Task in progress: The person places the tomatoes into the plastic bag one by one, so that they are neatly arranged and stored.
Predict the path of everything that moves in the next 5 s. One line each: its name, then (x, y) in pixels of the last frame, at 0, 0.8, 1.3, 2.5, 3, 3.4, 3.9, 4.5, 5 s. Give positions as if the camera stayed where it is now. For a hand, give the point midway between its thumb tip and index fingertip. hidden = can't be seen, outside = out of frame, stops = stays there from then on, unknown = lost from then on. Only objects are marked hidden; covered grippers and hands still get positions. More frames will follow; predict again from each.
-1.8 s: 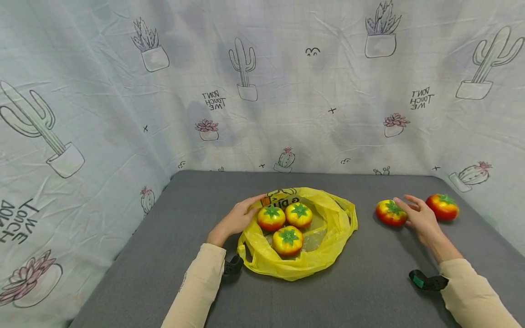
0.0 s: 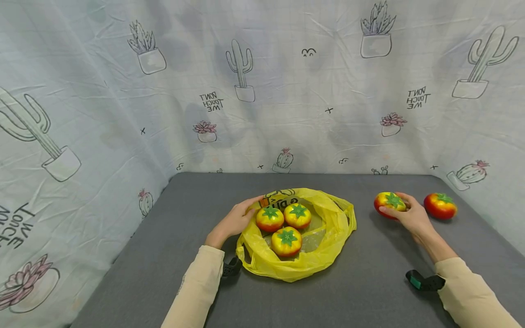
red and yellow tomato: (390, 205) (365, 198) (345, 206) (317, 230) (311, 235) (307, 238) stops
right hand: (390, 201) (364, 194) (344, 204) (312, 229) (306, 234) (301, 237) (301, 237) (325, 216) (362, 193)

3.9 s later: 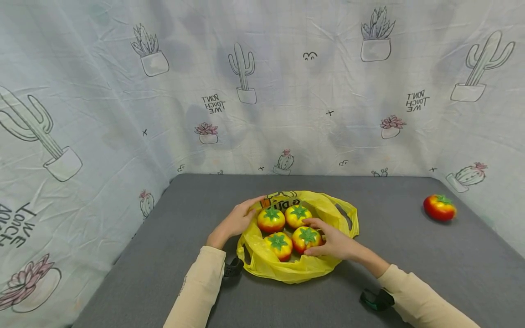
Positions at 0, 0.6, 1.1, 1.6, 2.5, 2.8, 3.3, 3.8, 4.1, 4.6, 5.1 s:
right hand: (302, 237) (327, 217) (363, 194) (393, 191) (440, 194) (452, 198) (463, 202) (460, 204) (457, 204) (450, 204) (447, 205)

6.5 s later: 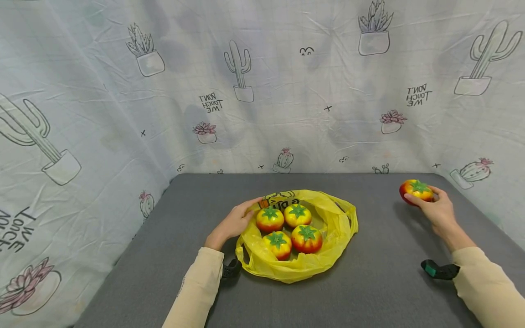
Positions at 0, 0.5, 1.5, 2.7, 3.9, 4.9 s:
red and yellow tomato: (417, 192) (395, 188) (365, 194) (345, 206) (336, 212) (324, 215)
right hand: (422, 191) (399, 186) (367, 192) (345, 204) (336, 211) (324, 213)

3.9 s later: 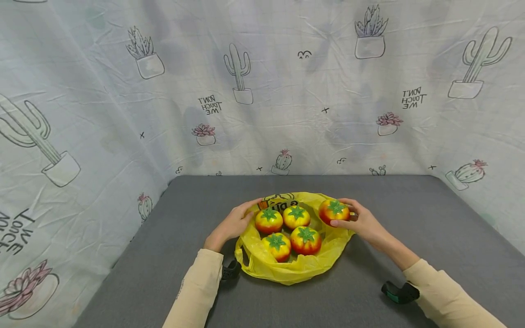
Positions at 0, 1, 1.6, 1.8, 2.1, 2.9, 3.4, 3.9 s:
red and yellow tomato: (335, 212) (323, 215) (324, 221) (324, 222) (324, 223) (324, 225) (324, 226) hidden
right hand: (335, 211) (323, 214) (324, 219) (324, 220) (324, 222) stops

